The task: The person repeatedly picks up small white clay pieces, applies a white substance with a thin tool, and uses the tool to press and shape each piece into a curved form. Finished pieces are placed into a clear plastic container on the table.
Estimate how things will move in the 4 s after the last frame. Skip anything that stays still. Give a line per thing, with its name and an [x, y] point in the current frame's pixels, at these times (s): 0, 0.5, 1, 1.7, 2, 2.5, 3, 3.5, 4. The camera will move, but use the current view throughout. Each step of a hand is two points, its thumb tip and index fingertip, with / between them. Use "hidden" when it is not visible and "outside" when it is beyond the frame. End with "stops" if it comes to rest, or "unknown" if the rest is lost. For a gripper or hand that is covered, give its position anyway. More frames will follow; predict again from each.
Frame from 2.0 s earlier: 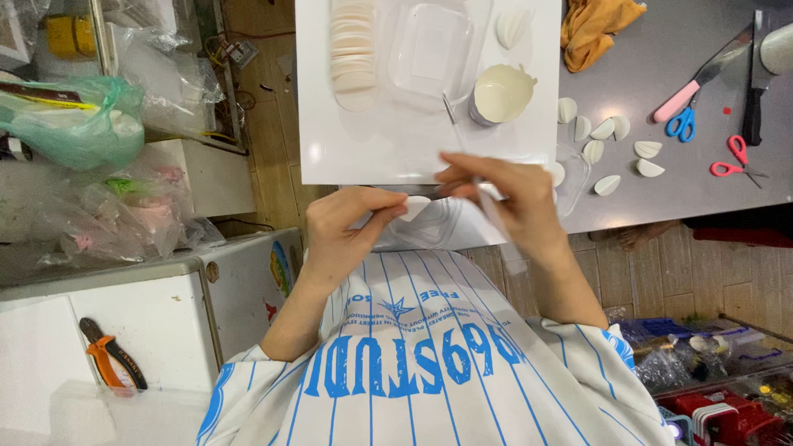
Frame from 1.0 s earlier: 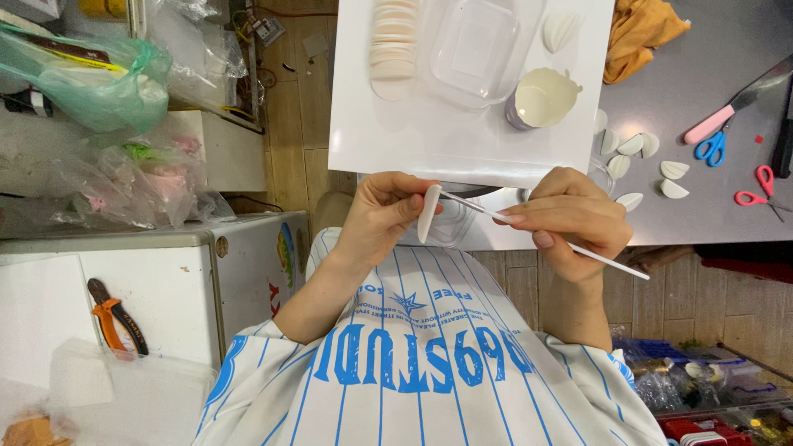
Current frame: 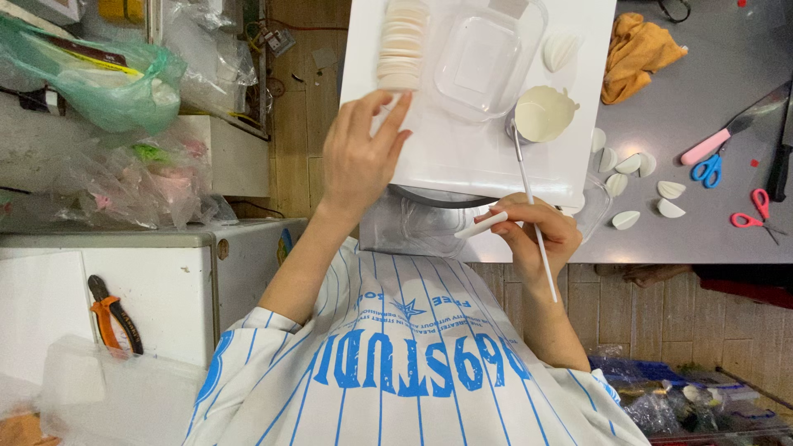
thin white brush: [534, 213] [528, 219] [523, 217] [526, 216] [522, 204] [519, 199] [511, 201] [502, 194] [481, 194]
white layered paper ball: [481, 224] [475, 229] [470, 229] [463, 206] [460, 198] [460, 191] [449, 201] [445, 203] [439, 208]
thin white paper disc: hidden hidden [399, 101] [453, 191] [456, 194] hidden hidden hidden hidden
left hand: [407, 136]/[406, 100] [402, 128]/[393, 89] [400, 116]/[392, 104] [443, 201]/[434, 206] [446, 203]/[437, 211] [454, 210]/[445, 204] [438, 197]/[432, 183] [447, 212]/[450, 181] [447, 232]/[440, 186]
right hand: [493, 219]/[497, 208] [486, 224]/[492, 215] [481, 226]/[486, 212] [477, 205]/[486, 196] [475, 197]/[484, 189] [470, 194]/[482, 189] [462, 200]/[474, 195] [449, 218]/[461, 195] [450, 202]/[452, 190]

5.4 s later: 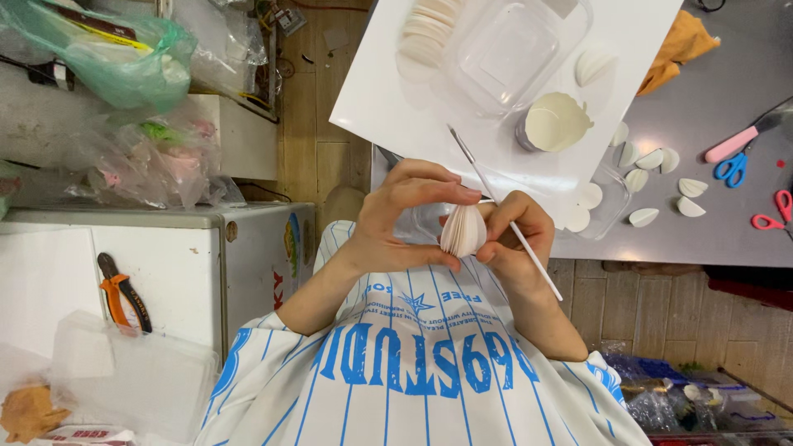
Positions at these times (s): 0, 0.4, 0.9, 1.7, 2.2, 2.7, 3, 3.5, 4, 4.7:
thin white brush: [506, 213] [501, 214] [505, 215] [501, 217] [496, 233] [496, 232] [504, 226] [755, 103] [717, 82] [574, 221]
white layered paper ball: [463, 230] [458, 225] [458, 227] [460, 236] [458, 219] [459, 211] [459, 213] [714, 65] [650, 33] [650, 33]
left hand: [459, 270]/[462, 201] [442, 268]/[449, 191] [465, 267]/[458, 210] [461, 269]/[454, 213] [450, 254]/[438, 191] [457, 248]/[431, 177] [459, 248]/[433, 179] [447, 191]/[435, 125] [414, 95]/[424, 52] [419, 121]/[418, 117]
right hand: [484, 254]/[494, 233] [472, 246]/[491, 235] [473, 248]/[492, 236] [482, 243]/[492, 234] [472, 268]/[477, 248] [476, 264]/[479, 248] [478, 258]/[486, 243] [680, 73]/[738, 83] [687, 75]/[682, 60] [509, 217]/[531, 199]

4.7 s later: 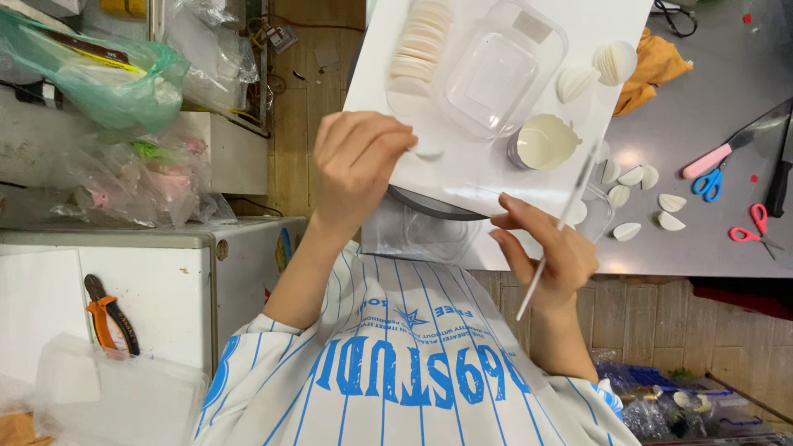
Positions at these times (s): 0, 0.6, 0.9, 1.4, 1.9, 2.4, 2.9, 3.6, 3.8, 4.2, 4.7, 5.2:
thin white brush: [558, 233] [517, 221] [515, 224] [514, 232] [506, 221] [499, 213] [489, 214] [529, 221] [519, 228] [510, 241] [653, 179] [602, 139]
white folded paper bundle: [425, 146] [459, 213] [459, 221] [456, 221] [448, 198] [446, 205] [466, 250] [468, 226] [460, 212] [459, 227] [424, 196] [430, 208]
thin white paper disc: hidden hidden hidden [391, 103] [437, 185] [442, 199] hidden hidden hidden hidden hidden hidden
left hand: [409, 139]/[408, 136] [424, 155]/[421, 111] [403, 119]/[409, 78] [400, 114]/[397, 101] [421, 179]/[420, 178] [450, 201]/[445, 172] [440, 238]/[459, 204] [458, 246]/[463, 210] [453, 236]/[446, 192] [447, 252]/[448, 215] [401, 211]/[412, 189] [404, 222]/[421, 200]
right hand: [497, 229]/[517, 212] [477, 222]/[475, 206] [480, 227]/[479, 214] [475, 221]/[475, 209] [473, 201]/[472, 187] [460, 217]/[464, 206] [513, 241]/[485, 240] [482, 226]/[489, 214] [467, 237]/[481, 216] [435, 251]/[460, 235] [608, 142]/[595, 149] [557, 122]/[559, 140]

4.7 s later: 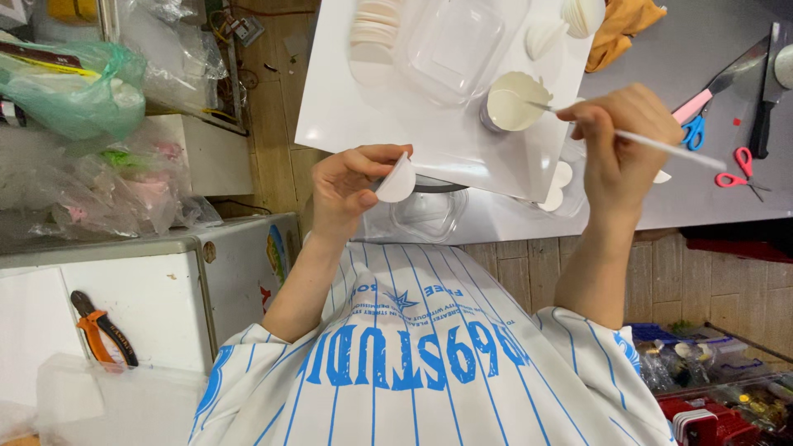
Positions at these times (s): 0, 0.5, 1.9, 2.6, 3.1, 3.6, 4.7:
thin white brush: [626, 135] [572, 100] [569, 121] [523, 226] [540, 213] [483, 213] [462, 210]
white folded paper bundle: [396, 180] [404, 190] [414, 180] [423, 192] [424, 198] [430, 221] [411, 202]
left hand: [375, 197]/[384, 173] [378, 208]/[394, 184] [410, 202]/[414, 151] [413, 190]/[434, 160] [413, 207]/[427, 176] [407, 235]/[397, 171] [406, 57]/[401, 29]
right hand: [577, 101]/[565, 111] [524, 87]/[530, 107] [526, 105]/[534, 113] [491, 240]/[464, 211] [535, 229]/[482, 198] [443, 222]/[450, 215] [419, 206]/[429, 202]

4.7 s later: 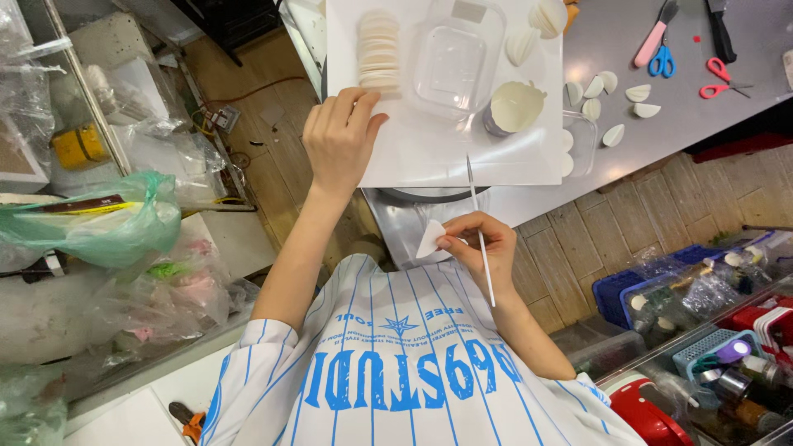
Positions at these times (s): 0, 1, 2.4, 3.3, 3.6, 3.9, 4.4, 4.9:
thin white brush: [481, 230] [519, 196] [506, 216] [497, 187] [495, 176] [490, 179] [486, 173] [497, 158]
white folded paper bundle: [431, 239] [461, 194] [441, 208] [425, 197] [424, 187] [418, 183] [417, 174] [428, 153]
thin white paper disc: hidden [406, 119] [406, 119] [406, 119] [406, 119] [393, 127] [381, 130] [388, 133]
thin white paper disc: [383, 99] [423, 159] [434, 204] hidden hidden hidden hidden hidden
left hand: [384, 116]/[373, 98] [409, 166]/[401, 171] [426, 208]/[412, 178] [404, 180]/[392, 165] [398, 145]/[381, 123] [386, 141]/[380, 139] [375, 148]/[382, 126] [375, 142]/[375, 141]
right hand: [440, 240]/[448, 233] [464, 196]/[484, 192] [439, 220]/[458, 212] [454, 183]/[460, 181] [451, 174]/[459, 169] [449, 180]/[451, 174] [427, 186]/[440, 175] [449, 160]/[451, 157]

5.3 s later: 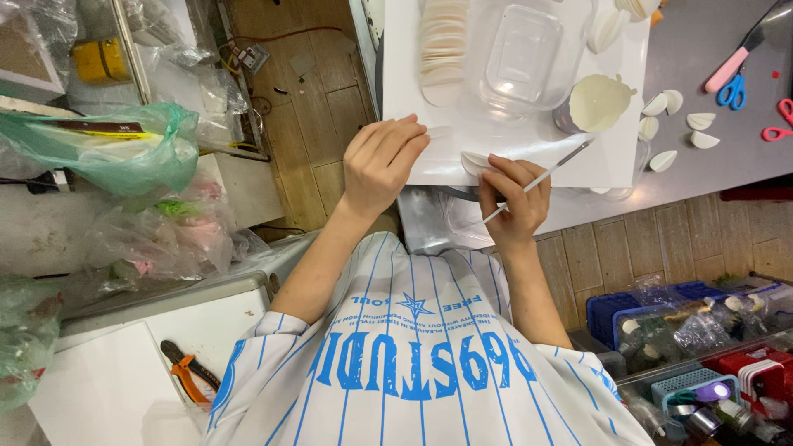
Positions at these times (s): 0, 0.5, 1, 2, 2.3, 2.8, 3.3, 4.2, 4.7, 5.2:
thin white brush: [537, 182] [539, 180] [516, 238] [524, 215] [541, 222] [562, 254] [579, 228] [701, 229] [620, 311] [620, 276]
white folded paper bundle: [476, 164] [502, 181] stops
thin white paper disc: [434, 131] [446, 162] [468, 276] [464, 208] [478, 224] [454, 229] [438, 212] [438, 221] [469, 252] [453, 211]
left hand: [420, 139]/[421, 137] [428, 156]/[438, 141] [436, 268]/[445, 252] [451, 222]/[446, 216] [458, 257]/[462, 217] [445, 259]/[438, 207] [421, 230]/[440, 203] [410, 221]/[441, 214] [436, 247]/[473, 240] [435, 217]/[456, 203]
right hand: [480, 172]/[488, 172] [470, 185]/[491, 164] [520, 276]/[489, 270] [472, 215]/[485, 199] [491, 220]/[498, 209] [471, 255]/[501, 242] [561, 224]/[562, 155] [687, 236]/[649, 198] [574, 332]/[542, 282] [588, 271]/[562, 226]

